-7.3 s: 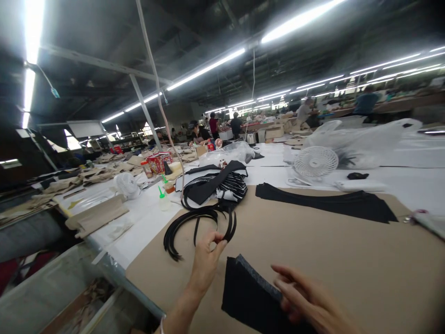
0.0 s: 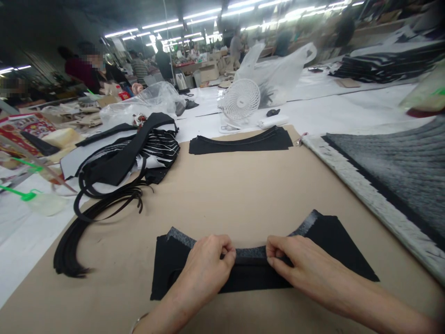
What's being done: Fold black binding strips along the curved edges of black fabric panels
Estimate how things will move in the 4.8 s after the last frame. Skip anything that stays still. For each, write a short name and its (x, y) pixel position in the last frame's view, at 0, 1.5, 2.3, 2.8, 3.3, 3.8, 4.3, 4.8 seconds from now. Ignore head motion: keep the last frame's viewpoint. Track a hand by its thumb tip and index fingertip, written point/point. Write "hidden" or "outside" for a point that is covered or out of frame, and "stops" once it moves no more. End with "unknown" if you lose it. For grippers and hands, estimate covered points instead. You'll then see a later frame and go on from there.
black binding strip: (250, 262) (272, 279) (271, 283) (256, 269) (261, 270) (261, 266) (254, 264) (255, 261)
left hand: (231, 252)/(234, 262) (232, 271)/(231, 267) (242, 274)/(240, 270) (236, 268)/(237, 262) (240, 272)/(236, 267) (242, 266)/(240, 266) (236, 261)/(236, 263) (235, 260)/(238, 262)
right hand: (275, 257)/(274, 264) (306, 262)/(309, 278) (313, 291)/(301, 288) (282, 273)/(288, 268) (286, 263)/(298, 268) (289, 263)/(292, 270) (276, 257)/(283, 268) (274, 254)/(279, 266)

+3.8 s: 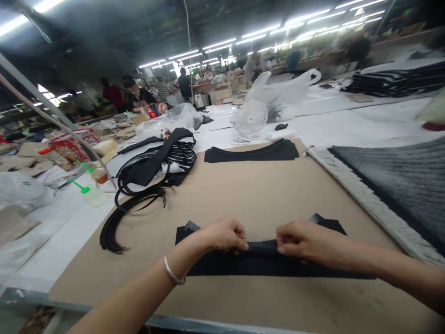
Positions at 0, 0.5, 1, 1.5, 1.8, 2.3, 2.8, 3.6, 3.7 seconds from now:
left hand: (247, 250)/(245, 250) (242, 249)/(242, 251) (242, 248)/(244, 250) (244, 247)/(247, 250) (244, 248)/(246, 251) (244, 246)/(245, 251) (243, 244)/(245, 250) (260, 264)/(279, 250) (260, 264)/(280, 250)
right hand: (286, 250)/(289, 256) (277, 248)/(282, 257) (275, 246)/(279, 256) (277, 247)/(282, 255) (277, 247)/(281, 254) (276, 244)/(283, 254) (275, 244)/(282, 251) (292, 244)/(298, 240) (300, 241)/(306, 241)

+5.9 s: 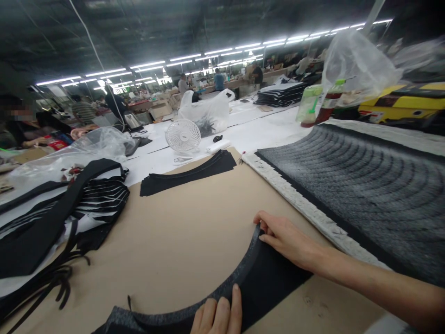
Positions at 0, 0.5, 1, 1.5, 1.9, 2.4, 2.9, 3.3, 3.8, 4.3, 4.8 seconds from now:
black binding strip: (219, 296) (206, 305) (204, 314) (195, 321) (197, 314) (202, 306) (203, 303) (207, 300) (197, 311) (200, 308) (200, 307)
right hand: (266, 236)/(256, 227) (261, 235)/(263, 242) (217, 316)/(192, 327) (216, 329)/outside (214, 324)/outside (217, 319)/(185, 329) (221, 319)/(182, 328) (223, 319)/(188, 327) outside (196, 327)/outside outside

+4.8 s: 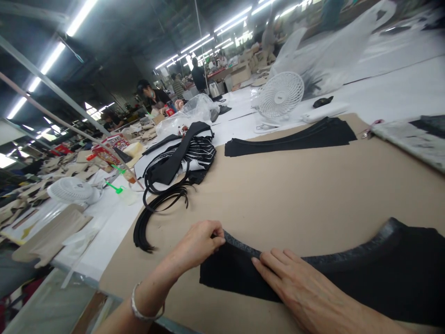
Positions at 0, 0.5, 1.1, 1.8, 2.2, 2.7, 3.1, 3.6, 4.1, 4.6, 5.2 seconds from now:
black binding strip: (305, 264) (304, 265) (302, 264) (302, 264) (303, 264) (300, 263) (289, 264) (279, 263) stops
left hand: (222, 240)/(222, 243) (223, 237)/(220, 237) (217, 232)/(216, 237) (219, 232)/(216, 237) (216, 229)/(207, 230) (206, 247)/(221, 234) (212, 236)/(220, 224) (216, 237)/(220, 237) (213, 231)/(220, 234) (210, 235)/(218, 234) (198, 226)/(208, 227)
right hand: (297, 278)/(259, 269) (291, 278)/(253, 263) (291, 278)/(254, 263) (287, 279)/(254, 264) (290, 278)/(254, 264) (286, 280)/(252, 266) (233, 248)/(228, 238) (228, 241)/(226, 240) (229, 239)/(221, 241) (234, 245)/(223, 242) (233, 245)/(223, 244)

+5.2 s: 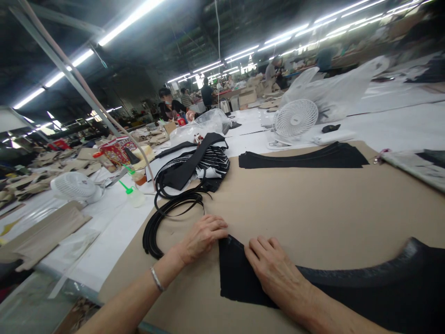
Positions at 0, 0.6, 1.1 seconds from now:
left hand: (222, 234)/(231, 237) (221, 233)/(232, 234) (235, 247)/(249, 248)

